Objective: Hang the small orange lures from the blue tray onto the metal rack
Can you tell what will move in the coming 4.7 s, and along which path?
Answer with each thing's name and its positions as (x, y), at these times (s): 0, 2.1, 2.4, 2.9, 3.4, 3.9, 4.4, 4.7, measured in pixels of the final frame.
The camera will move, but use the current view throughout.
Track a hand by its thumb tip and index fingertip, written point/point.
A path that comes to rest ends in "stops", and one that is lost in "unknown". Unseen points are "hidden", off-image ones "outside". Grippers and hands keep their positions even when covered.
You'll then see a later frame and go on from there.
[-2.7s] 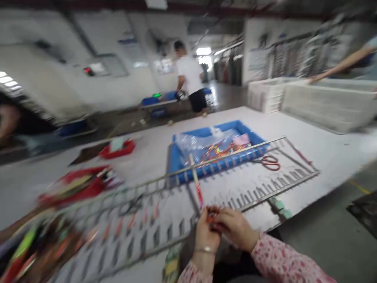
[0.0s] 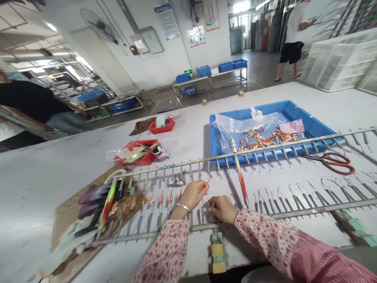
handful of small orange lures: (203, 187) hidden (209, 190) (211, 183) (211, 183) (213, 184) (211, 185) (212, 190)
small orange lure: hidden (220, 191) (213, 186) (216, 180) (216, 179) (218, 182) (215, 191) (217, 195)
right hand: (211, 211)/(208, 209) (222, 184)/(224, 187) (221, 165)/(218, 164) (218, 168)/(213, 166) (218, 168)/(212, 165) (221, 181)/(220, 181) (223, 209)/(219, 210) (224, 206)/(223, 205)

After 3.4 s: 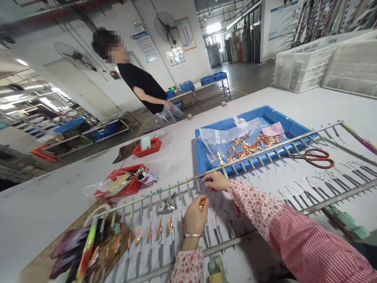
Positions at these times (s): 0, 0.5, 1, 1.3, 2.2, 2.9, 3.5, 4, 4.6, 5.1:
handful of small orange lures: (202, 204) (205, 205) (201, 207) (203, 212) (205, 212) hidden hidden (205, 208) (213, 197) (210, 200)
small orange lure: (207, 198) (209, 201) (206, 212) (209, 217) (211, 214) hidden hidden hidden hidden hidden
small orange lure: hidden hidden hidden hidden hidden hidden hidden (212, 206) (218, 195) (215, 201)
left hand: (207, 199)/(208, 199) (208, 203)/(210, 204) (207, 205)/(208, 205) (209, 209)/(211, 210) (212, 209)/(213, 211) unknown
right hand: (207, 185)/(202, 183) (212, 199)/(211, 199) (218, 231)/(214, 232) (218, 228)/(217, 227) (217, 228)/(218, 226) (208, 212)/(209, 208) unknown

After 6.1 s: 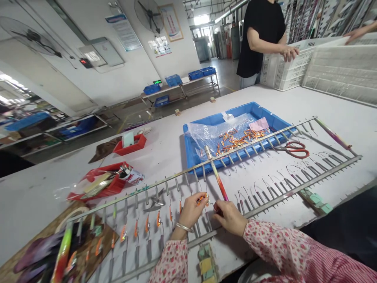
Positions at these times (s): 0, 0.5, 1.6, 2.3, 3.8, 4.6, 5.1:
handful of small orange lures: (201, 200) (203, 199) (214, 194) (222, 181) (226, 185) (224, 183) (235, 191)
small orange lure: (207, 204) (210, 203) hidden hidden hidden hidden (211, 190)
small orange lure: hidden hidden (224, 191) (227, 181) (230, 188) (234, 186) hidden
left hand: (208, 198)/(210, 200) (210, 195)/(211, 197) (222, 186)/(221, 190) (227, 177)/(227, 179) (231, 183)/(231, 189) (233, 181)/(230, 178) (242, 194)/(241, 180)
right hand: (216, 216)/(215, 213) (219, 212)/(214, 208) (230, 190)/(226, 187) (223, 166)/(219, 165) (238, 202)/(238, 198) (239, 198)/(234, 196) (240, 188)/(241, 189)

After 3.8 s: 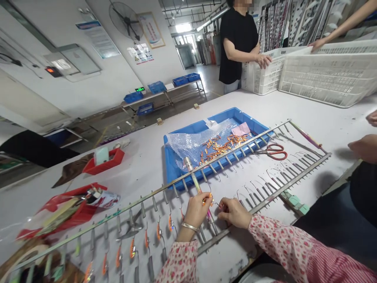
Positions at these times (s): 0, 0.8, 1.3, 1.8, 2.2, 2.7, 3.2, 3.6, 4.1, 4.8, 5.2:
handful of small orange lures: (206, 200) (204, 198) (215, 205) (213, 200) (210, 195) (215, 187) (216, 190) (215, 188) (217, 189) (218, 194) (219, 194)
small orange lure: hidden hidden (216, 199) (218, 206) (215, 194) (218, 184) (220, 187) (219, 184) (221, 191) (222, 196) (223, 196)
left hand: (211, 197)/(213, 203) (213, 194)/(212, 191) (223, 207)/(222, 192) (216, 213)/(221, 206) (213, 191)/(216, 189) (218, 185)/(220, 184) (220, 186)/(222, 185) (219, 184)/(220, 183) (220, 188)/(222, 190) (221, 192)/(222, 195) (223, 193)/(224, 195)
right hand: (221, 216)/(220, 212) (222, 212)/(217, 210) (220, 202)/(221, 203) (222, 205)/(222, 207) (219, 172)/(217, 172) (215, 171)/(210, 170) (215, 172)/(210, 170) (215, 172)/(210, 169) (229, 209)/(227, 209) (228, 209)/(231, 206) (227, 208)/(231, 205)

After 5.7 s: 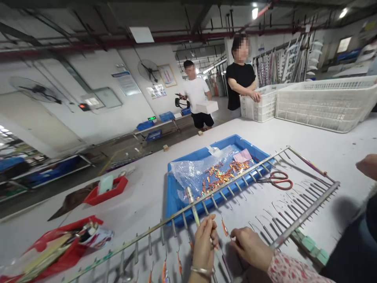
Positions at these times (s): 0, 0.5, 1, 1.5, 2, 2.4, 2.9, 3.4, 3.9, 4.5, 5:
handful of small orange lures: (211, 238) (212, 240) (218, 235) (224, 220) (226, 216) (227, 216) (231, 217) (232, 221) (231, 221) (230, 225) (227, 213)
small orange lure: hidden (215, 234) (231, 225) (228, 222) (229, 213) (229, 213) (234, 220) (235, 225) (235, 223) (237, 222) (239, 222)
left hand: (212, 218)/(214, 216) (209, 223)/(207, 218) (230, 227)/(230, 227) (228, 215)/(229, 215) (230, 213)/(231, 213) (230, 214)/(232, 215) (234, 216)/(236, 220) (236, 222)/(237, 229) (236, 218)/(237, 222) (228, 210)/(227, 206) (235, 209)/(235, 210)
right hand: (233, 240)/(230, 239) (221, 236)/(218, 238) (229, 222)/(234, 226) (225, 198)/(221, 197) (224, 199)/(221, 197) (224, 198)/(220, 196) (246, 245)/(243, 241) (247, 240)/(242, 236) (247, 241)/(246, 236) (233, 223)/(238, 231) (237, 193)/(235, 196)

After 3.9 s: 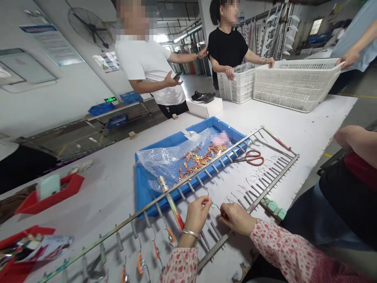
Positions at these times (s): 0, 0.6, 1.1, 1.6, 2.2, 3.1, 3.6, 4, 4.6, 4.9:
handful of small orange lures: (206, 204) (204, 208) (202, 197) (208, 193) (209, 193) (210, 193) (211, 194) (210, 192) (210, 193) (215, 192)
small orange lure: hidden (207, 201) (209, 195) (212, 190) (213, 193) (213, 192) (216, 193) (215, 193) (215, 195) (219, 195)
left hand: (211, 201)/(212, 204) (203, 195)/(202, 191) (209, 192)/(210, 193) (212, 189)/(213, 191) (213, 189)/(214, 191) (213, 188)/(214, 191) (216, 190)/(217, 193) (215, 189)/(215, 192) (214, 190)/(216, 192) (219, 192)/(221, 196)
right hand: (222, 218)/(221, 214) (207, 206)/(212, 212) (212, 177)/(210, 179) (207, 178)/(204, 178) (207, 178)/(204, 177) (208, 178)/(205, 177) (208, 178)/(205, 177) (208, 178)/(205, 177) (214, 181)/(213, 182) (232, 210)/(228, 208)

